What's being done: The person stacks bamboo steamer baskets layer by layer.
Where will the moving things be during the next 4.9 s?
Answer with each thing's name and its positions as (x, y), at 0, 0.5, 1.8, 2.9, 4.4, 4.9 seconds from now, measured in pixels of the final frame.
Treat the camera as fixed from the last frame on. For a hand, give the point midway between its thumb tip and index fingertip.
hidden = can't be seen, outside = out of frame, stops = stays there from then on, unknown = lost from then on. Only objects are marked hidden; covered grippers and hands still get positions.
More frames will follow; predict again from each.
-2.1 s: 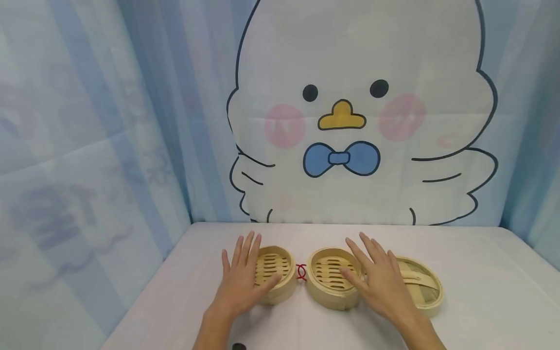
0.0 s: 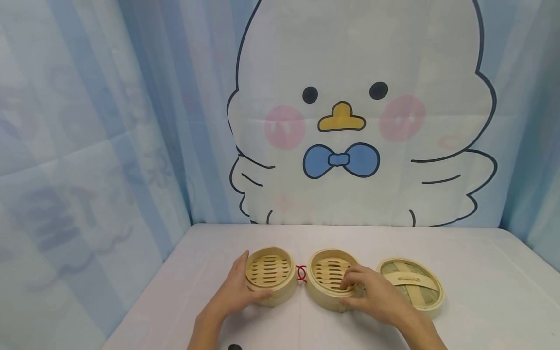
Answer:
bamboo steamer basket with red handles: (334, 280) (334, 280) (334, 279) (334, 276) (334, 261) (328, 255)
right hand: (339, 295) (339, 297) (341, 297) (341, 290) (341, 274) (334, 268)

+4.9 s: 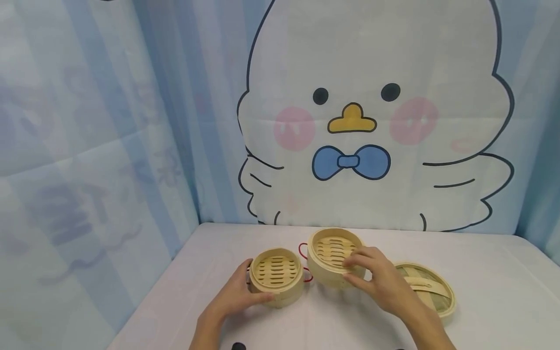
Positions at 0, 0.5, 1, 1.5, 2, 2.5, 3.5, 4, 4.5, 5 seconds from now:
bamboo steamer basket with red handles: (336, 258) (331, 253) (324, 251) (318, 249) (308, 248) (296, 250) (273, 261) stops

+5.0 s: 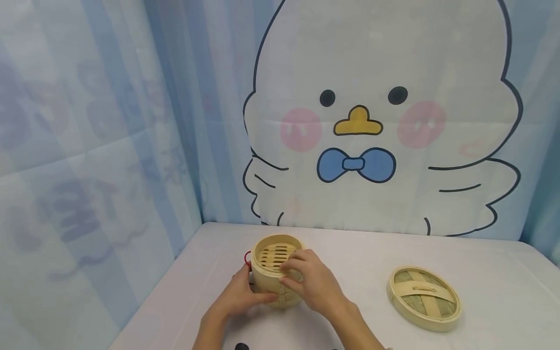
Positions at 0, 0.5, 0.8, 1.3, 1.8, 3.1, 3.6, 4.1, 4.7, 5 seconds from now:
left hand: (271, 275) (269, 273) (262, 270) (256, 261) (262, 257) (270, 258) stops
right hand: (283, 276) (287, 267) (293, 266) (315, 268) (330, 267) (382, 265) (395, 268) (403, 272) (420, 281) (421, 283)

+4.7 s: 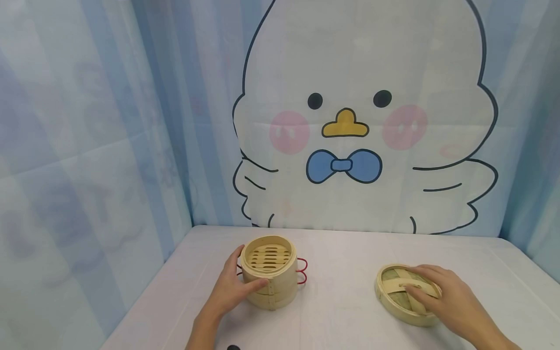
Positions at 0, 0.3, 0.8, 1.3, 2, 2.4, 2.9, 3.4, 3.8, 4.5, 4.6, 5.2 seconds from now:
woven bamboo steamer lid: (409, 294) (409, 294) (409, 294) (409, 294) (409, 294) (409, 294) (410, 293) (409, 294) (409, 294) (410, 290) (411, 289) (401, 281)

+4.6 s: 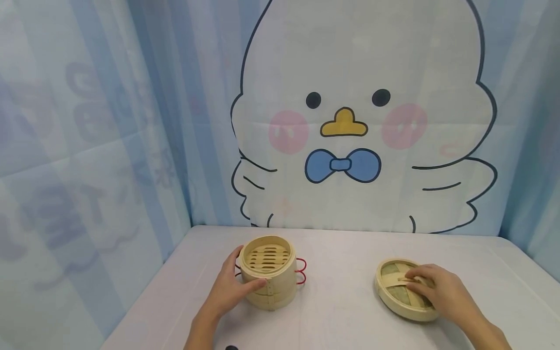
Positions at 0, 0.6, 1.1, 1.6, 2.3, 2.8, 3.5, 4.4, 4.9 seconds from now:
woven bamboo steamer lid: (410, 289) (401, 281) (394, 275) (385, 270) (370, 263) (365, 260) (354, 256) (336, 246) (323, 243)
right hand: (405, 279) (396, 272) (391, 266) (383, 262) (370, 255) (365, 251) (355, 247) (338, 238) (326, 235)

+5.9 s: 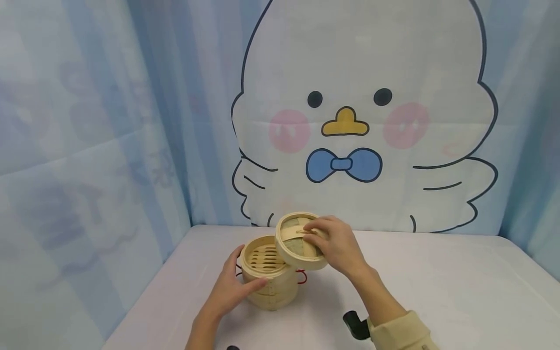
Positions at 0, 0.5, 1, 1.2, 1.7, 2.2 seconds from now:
woven bamboo steamer lid: (303, 241) (292, 241) (282, 242) (278, 242) (270, 245) (266, 249)
right hand: (306, 232) (294, 232) (285, 233) (281, 234) (273, 236) (268, 238)

